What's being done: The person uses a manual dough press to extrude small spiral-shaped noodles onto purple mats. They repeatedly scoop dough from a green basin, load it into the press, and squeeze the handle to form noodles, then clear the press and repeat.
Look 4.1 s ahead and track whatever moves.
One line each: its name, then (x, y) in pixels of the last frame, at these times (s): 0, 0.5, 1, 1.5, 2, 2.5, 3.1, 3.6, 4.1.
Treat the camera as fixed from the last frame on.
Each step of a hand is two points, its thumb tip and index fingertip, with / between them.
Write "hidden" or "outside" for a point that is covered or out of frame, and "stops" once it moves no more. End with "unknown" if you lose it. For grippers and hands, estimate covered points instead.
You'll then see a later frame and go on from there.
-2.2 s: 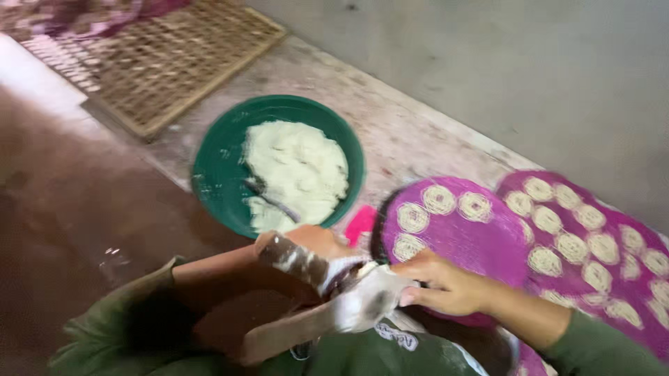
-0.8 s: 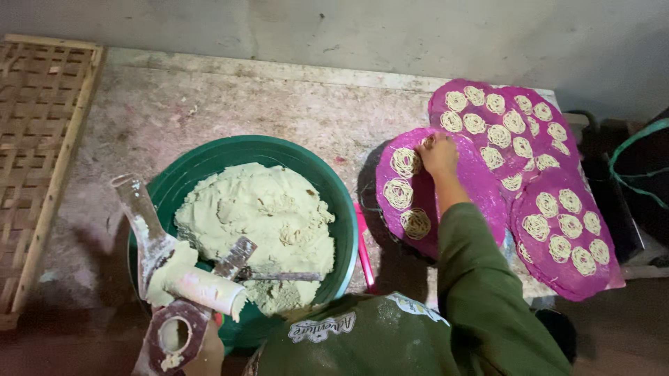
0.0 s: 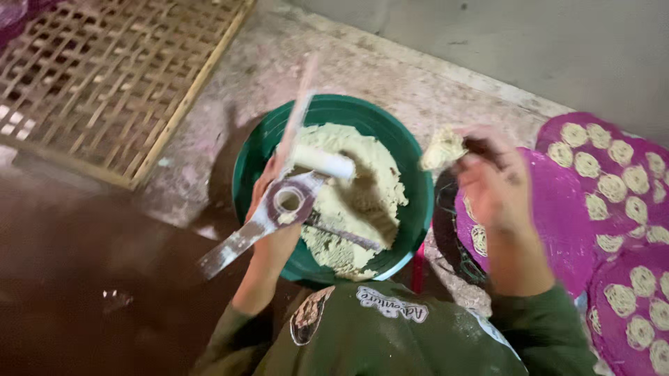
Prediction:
wooden dough press barrel half: (286, 201) (287, 192) (285, 183) (268, 179) (257, 182) (263, 182) (266, 181) (310, 200) (300, 185)
wooden dough press plunger half: (298, 155) (305, 141) (289, 135) (261, 127) (245, 129) (257, 127) (262, 127) (334, 151) (321, 136)
dough scooping spatula: (343, 234) (343, 234) (343, 234) (343, 234) (317, 200) (378, 244) (361, 233) (389, 192) (379, 171)
left hand: (309, 195)/(288, 173) (315, 185)/(288, 151) (309, 177)/(278, 150) (289, 167)/(252, 146) (278, 164)/(234, 148) (281, 166)/(237, 146) (288, 168)/(246, 146) (335, 208)/(314, 164) (324, 194)/(301, 155)
right hand: (473, 159)/(470, 138) (357, 189)/(362, 137) (345, 157)/(348, 150) (337, 210)/(326, 198) (340, 214)/(335, 199) (408, 254)/(380, 247) (378, 248)/(366, 241) (413, 190)/(395, 185) (432, 175)/(417, 168)

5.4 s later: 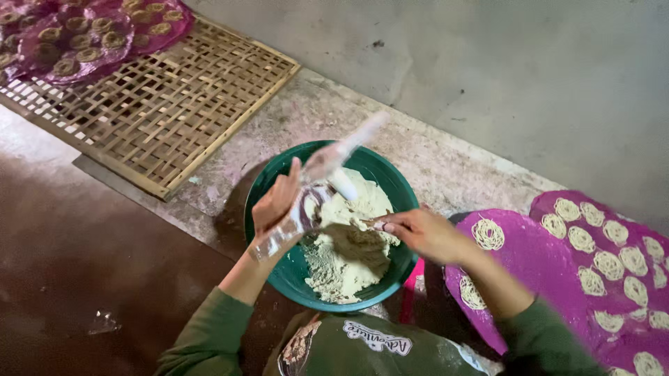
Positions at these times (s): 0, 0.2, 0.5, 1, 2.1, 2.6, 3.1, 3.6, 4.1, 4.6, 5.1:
wooden dough press barrel half: (306, 211) (334, 225) (304, 224) (295, 218) (387, 265) (536, 359) (599, 345) (632, 372) (588, 347) (539, 368) (506, 313)
wooden dough press plunger half: (329, 162) (361, 192) (335, 188) (320, 182) (458, 238) outside outside outside outside outside (540, 316)
dough scooping spatula: (368, 222) (357, 224) (361, 222) (355, 217) hidden (337, 285) stops
round purple mat: (517, 266) (517, 266) (517, 266) (517, 266) (517, 266) (517, 266) (583, 312) (518, 287) (519, 311) (546, 307) (546, 307)
left hand: (311, 198)/(290, 169) (342, 231)/(337, 191) (320, 234)/(320, 199) (314, 227)/(302, 186) (412, 308)/(414, 272) outside/(558, 363) (575, 302)/(582, 284) (474, 221)/(467, 217) (462, 334)/(458, 319) (520, 280)/(556, 278) (472, 231)/(485, 241)
right hand: (382, 227)/(372, 223) (375, 239)/(368, 232) (409, 233)/(398, 223) (375, 227)/(371, 215) (485, 237)/(450, 186) outside outside outside outside outside (566, 348)/outside

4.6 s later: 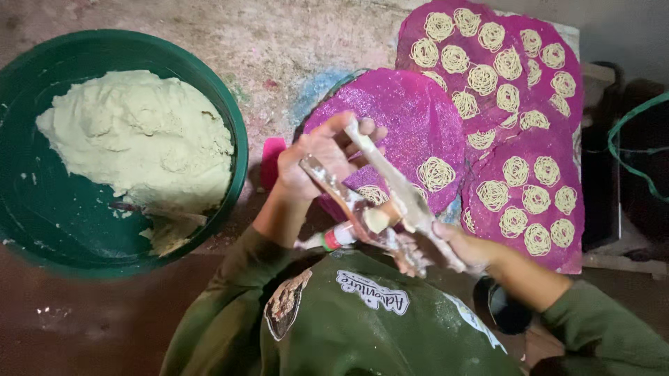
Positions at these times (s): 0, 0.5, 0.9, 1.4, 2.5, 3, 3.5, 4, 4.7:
wooden dough press barrel half: (355, 217) (339, 168) (340, 154) (352, 149) (335, 117) (333, 117) (346, 98) (374, 90) (388, 161)
wooden dough press plunger half: (406, 204) (371, 159) (373, 148) (381, 144) (356, 102) (352, 101) (371, 87) (403, 88) (410, 151)
left hand: (305, 137)/(351, 117) (278, 88)/(296, 96) (278, 74)/(298, 83) (294, 74)/(321, 77) (255, 40)/(281, 49) (254, 40)/(280, 52) (275, 37)/(314, 38) (327, 127)/(323, 101) (329, 70)/(349, 96)
right hand: (437, 222)/(394, 241) (398, 180)/(399, 212) (395, 170)/(398, 195) (402, 165)/(398, 176) (382, 117)/(387, 144) (377, 114)/(384, 142) (393, 104)/(395, 127) (423, 109)/(418, 132) (433, 168)/(432, 192)

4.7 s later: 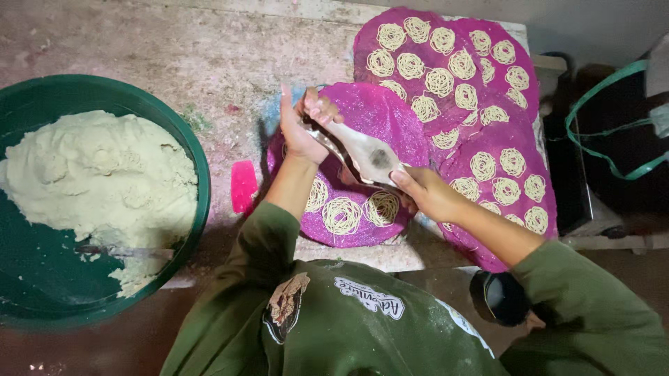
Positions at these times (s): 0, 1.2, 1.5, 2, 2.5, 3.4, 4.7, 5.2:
wooden dough press barrel half: (353, 169) (366, 136) (359, 141) (332, 131) (345, 126) (363, 91) (68, 243) outside
wooden dough press plunger half: (373, 157) (392, 135) (385, 134) (351, 119) (357, 110) (386, 88) (8, 206) outside
dough scooping spatula: (128, 252) (128, 252) (128, 252) (128, 252) (128, 252) (128, 252) (128, 252) (73, 213)
left hand: (284, 87)/(307, 110) (337, 149)/(340, 123) (313, 105)/(323, 95) (284, 63)/(291, 82) (286, 59)/(294, 77) (337, 104)/(330, 84) (81, 272)/(98, 252) outside
right hand: (397, 171)/(402, 195) (410, 156)/(406, 161) (407, 153)/(403, 175) (373, 127)/(377, 141) (379, 119)/(387, 135) (404, 108)/(403, 125) (45, 150)/outside (127, 219)/(140, 214)

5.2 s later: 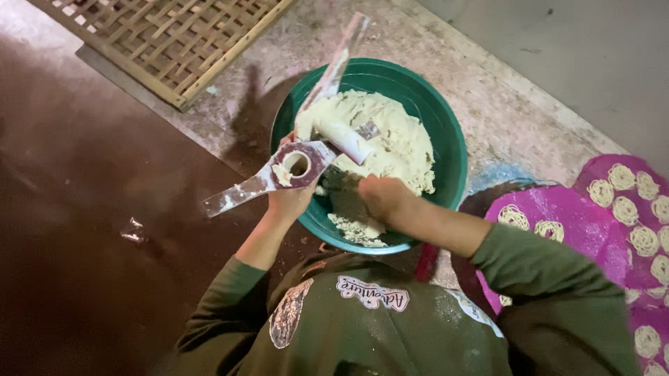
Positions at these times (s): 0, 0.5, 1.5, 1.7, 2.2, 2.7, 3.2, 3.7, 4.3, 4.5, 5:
wooden dough press barrel half: (296, 165) (295, 167) (368, 174) (349, 171) (337, 160) (317, 136) (343, 137) (359, 165) (354, 166) (333, 165) (310, 144)
wooden dough press plunger half: (322, 120) (323, 124) (402, 144) (393, 140) (378, 126) (342, 93) (354, 70) (391, 121) (393, 141) (380, 130) (338, 100)
dough scooping spatula: (350, 180) (346, 179) (405, 175) (413, 177) (406, 167) (400, 132) (389, 145) (400, 166) (381, 178) (391, 176) (384, 153)
left hand: (323, 161)/(312, 145) (322, 161)/(307, 135) (385, 182)/(383, 146) (366, 187)/(359, 171) (355, 168)/(356, 136) (344, 138)/(330, 104) (349, 141)/(345, 113) (366, 156)/(357, 117) (376, 186)/(378, 150) (361, 179)/(354, 138) (335, 146)/(322, 109)
right hand: (363, 202)/(369, 204) (369, 203)/(370, 196) (434, 185)/(424, 178) (448, 191)/(430, 182) (452, 176)/(449, 168) (442, 163)/(431, 144) (408, 173)/(395, 149) (413, 175)/(410, 169) (397, 190)/(397, 180) (441, 191)/(435, 182) (426, 178)/(424, 163)

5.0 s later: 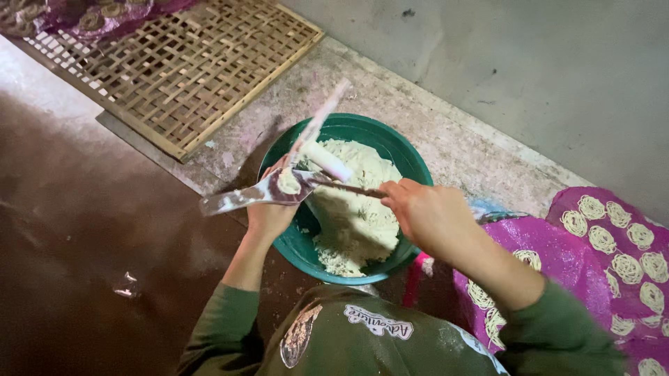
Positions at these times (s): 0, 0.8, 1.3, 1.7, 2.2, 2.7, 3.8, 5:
wooden dough press barrel half: (287, 185) (338, 213) (408, 367) outside (525, 349) (554, 357) (632, 350) (624, 352)
wooden dough press plunger half: (310, 146) (401, 177) (532, 272) (601, 321) outside outside outside outside
dough scooping spatula: (350, 188) (348, 225) (347, 245) stops
round purple mat: (535, 282) (535, 282) (535, 282) (535, 282) (535, 282) (535, 282) (521, 306) (516, 291)
left hand: (311, 186)/(297, 154) (346, 238)/(362, 212) (419, 319)/(456, 302) (519, 364)/(577, 346) outside/(550, 355) outside/(569, 370) (458, 265)/(446, 260) (453, 269)/(449, 252)
right hand: (390, 209)/(388, 196) (425, 194)/(411, 144) (593, 269)/(503, 209) (667, 329)/(576, 264) outside outside outside outside

